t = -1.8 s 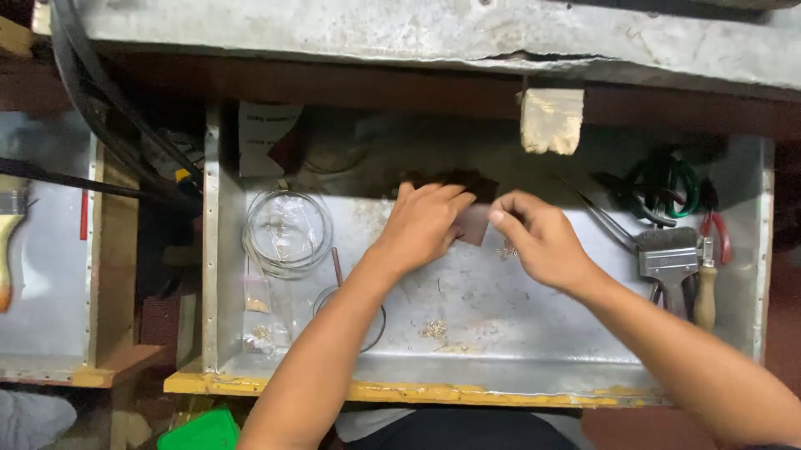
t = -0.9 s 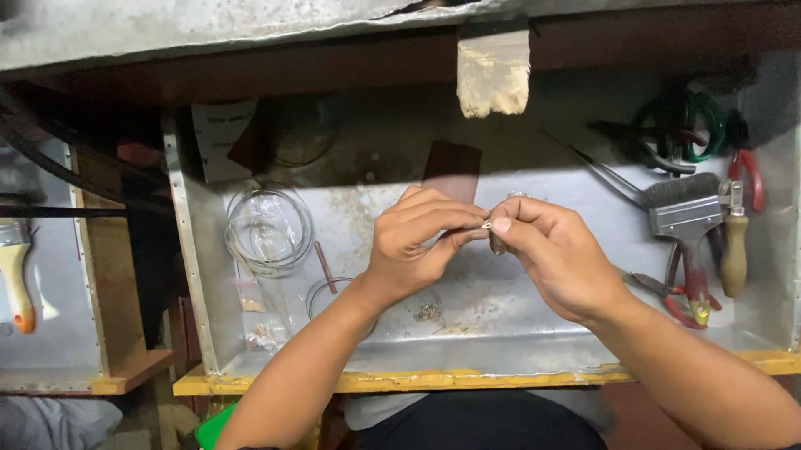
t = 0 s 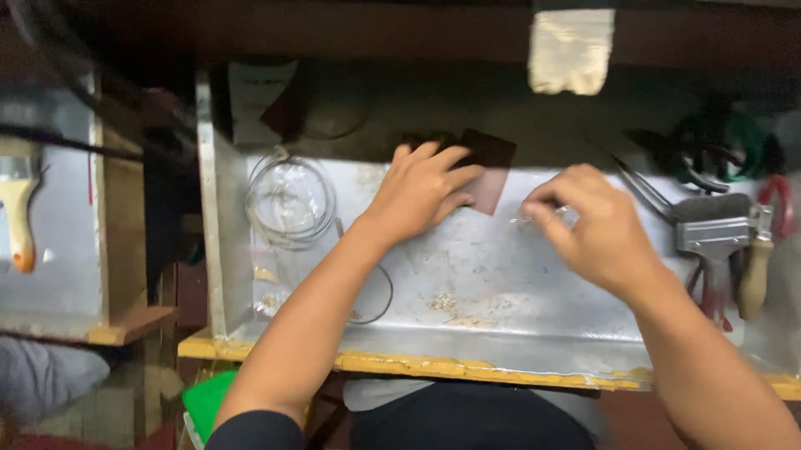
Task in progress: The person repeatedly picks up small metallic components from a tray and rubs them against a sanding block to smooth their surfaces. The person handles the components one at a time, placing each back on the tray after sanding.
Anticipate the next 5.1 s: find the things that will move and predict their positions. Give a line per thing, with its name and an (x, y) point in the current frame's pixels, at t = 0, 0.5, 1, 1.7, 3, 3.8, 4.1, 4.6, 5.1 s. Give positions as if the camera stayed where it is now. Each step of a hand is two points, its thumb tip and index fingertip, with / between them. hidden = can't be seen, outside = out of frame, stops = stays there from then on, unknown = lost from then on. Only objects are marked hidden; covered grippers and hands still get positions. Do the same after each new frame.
small silver metal component: hidden (442, 294) (455, 258) (487, 201) (498, 197) (506, 168) (504, 168) (506, 167) (493, 207)
right hand: (528, 206)/(532, 209) (442, 291)/(448, 290) (461, 258)/(464, 262) (500, 210)/(496, 206) (500, 203)/(510, 204) (520, 179)/(520, 180) (518, 182)/(519, 184) (517, 181)/(521, 179) (502, 210)/(504, 212)

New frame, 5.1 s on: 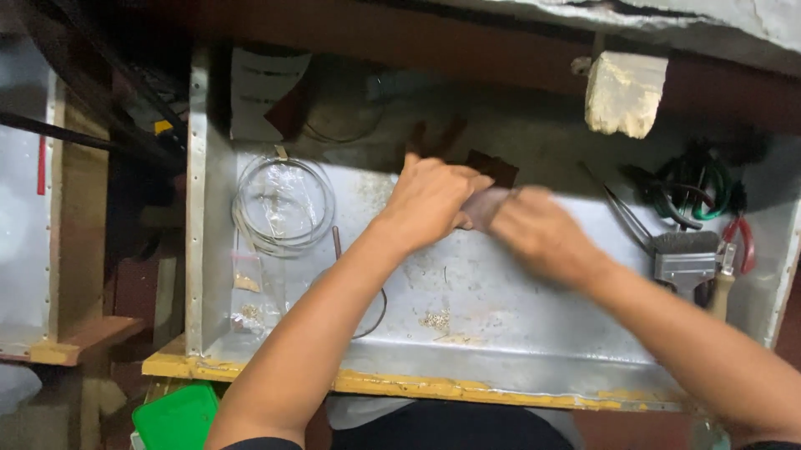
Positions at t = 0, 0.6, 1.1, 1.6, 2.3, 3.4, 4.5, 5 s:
small silver metal component: (491, 225) (503, 204) (482, 236) (503, 188) (490, 209) (479, 232) (483, 231) (500, 195)
right hand: (501, 229)/(501, 231) (506, 212)/(513, 214) (484, 248)/(492, 246) (515, 198)/(515, 198) (506, 206)/(508, 206) (484, 243)/(493, 242) (491, 241)/(494, 242) (510, 209)/(509, 207)

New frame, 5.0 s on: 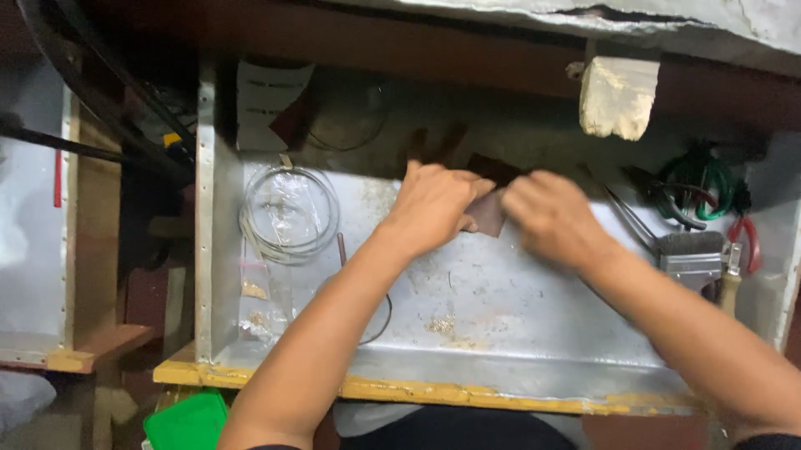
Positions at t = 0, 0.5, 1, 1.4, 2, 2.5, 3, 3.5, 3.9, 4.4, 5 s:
small silver metal component: (502, 199) (484, 218) (563, 289) (567, 281) (577, 230) (549, 232) hidden hidden hidden hidden hidden
small silver metal component: hidden hidden hidden hidden hidden hidden (453, 313) (492, 229) (497, 212) (487, 220) (500, 189)
left hand: (470, 225)/(487, 191) (470, 225)/(487, 191) (550, 245)/(548, 244) (569, 284)/(569, 276) (529, 231)/(531, 218) (475, 219)/(491, 188) (476, 217)/(490, 192) (471, 220)/(488, 188) (459, 217)/(483, 191) (458, 217)/(477, 186) (456, 218)/(470, 187)
right hand: (513, 213)/(511, 211) (488, 219)/(492, 217) (566, 271)/(573, 286) (570, 258)/(567, 279) (592, 223)/(587, 232) (551, 223)/(562, 231) (453, 312)/(465, 314) (496, 231)/(499, 228) (506, 213)/(507, 212) (501, 225)/(492, 227) (510, 195)/(511, 199)

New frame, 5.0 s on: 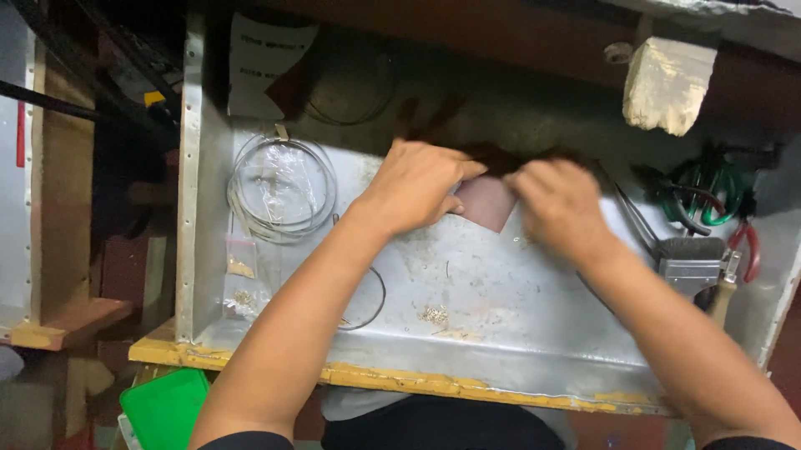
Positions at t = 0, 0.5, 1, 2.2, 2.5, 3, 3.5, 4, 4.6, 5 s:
small silver metal component: (506, 180) (497, 180) (486, 207) (507, 179) (487, 204) (481, 190) (482, 188) (472, 210) (475, 220) (507, 177)
right hand: (515, 187)/(515, 191) (510, 193)/(512, 198) (491, 210)/(495, 223) (518, 181)/(518, 192) (491, 199)/(497, 203) (499, 187)/(503, 185) (496, 184)/(498, 184) (475, 223)/(483, 224) (479, 234)/(489, 234) (526, 189)/(524, 189)

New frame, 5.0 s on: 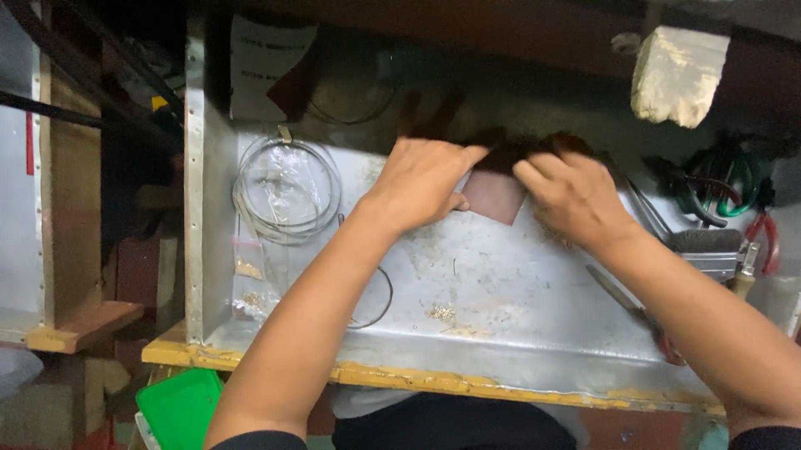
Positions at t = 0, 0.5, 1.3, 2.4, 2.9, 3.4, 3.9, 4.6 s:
small silver metal component: (514, 170) (496, 199) (476, 212) (515, 163) (527, 210) (558, 226) hidden hidden
right hand: (534, 182)/(532, 182) (504, 204)/(503, 208) (480, 230)/(489, 228) (531, 174)/(530, 179) (537, 208)/(530, 223) (562, 222)/(562, 242) (607, 193)/(602, 212) (436, 305)/(447, 309)

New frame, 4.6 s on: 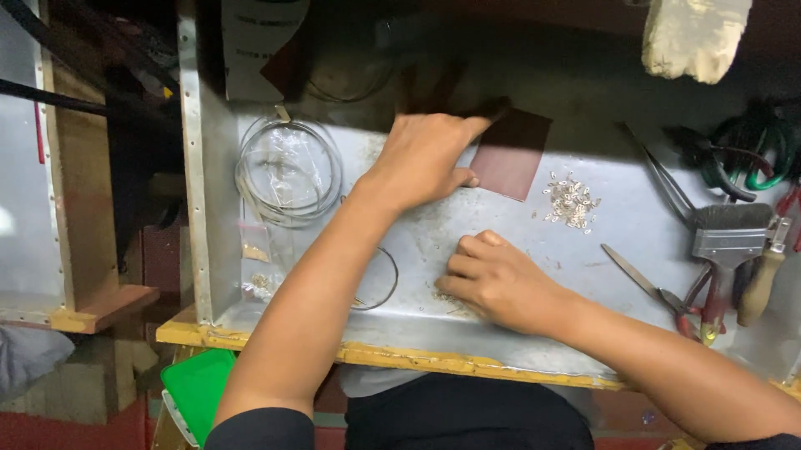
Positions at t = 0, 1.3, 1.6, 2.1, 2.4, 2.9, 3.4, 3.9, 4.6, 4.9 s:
small silver metal component: (439, 286) (488, 181) (512, 152) (516, 169) (520, 168) (487, 185) (515, 166) (524, 144) (485, 186) (500, 182)
left hand: (471, 185)/(481, 132) (473, 185)/(480, 139) (470, 182)/(479, 137) (470, 180)/(484, 144) stops
right hand: (439, 286)/(452, 291) (501, 185)/(494, 185) (520, 159)/(521, 161) (521, 171)/(518, 178) (523, 169)/(526, 184) (500, 196)/(497, 202) (528, 186)/(531, 190) (536, 151)/(535, 156) (495, 207)/(499, 210) (507, 186)/(510, 199)

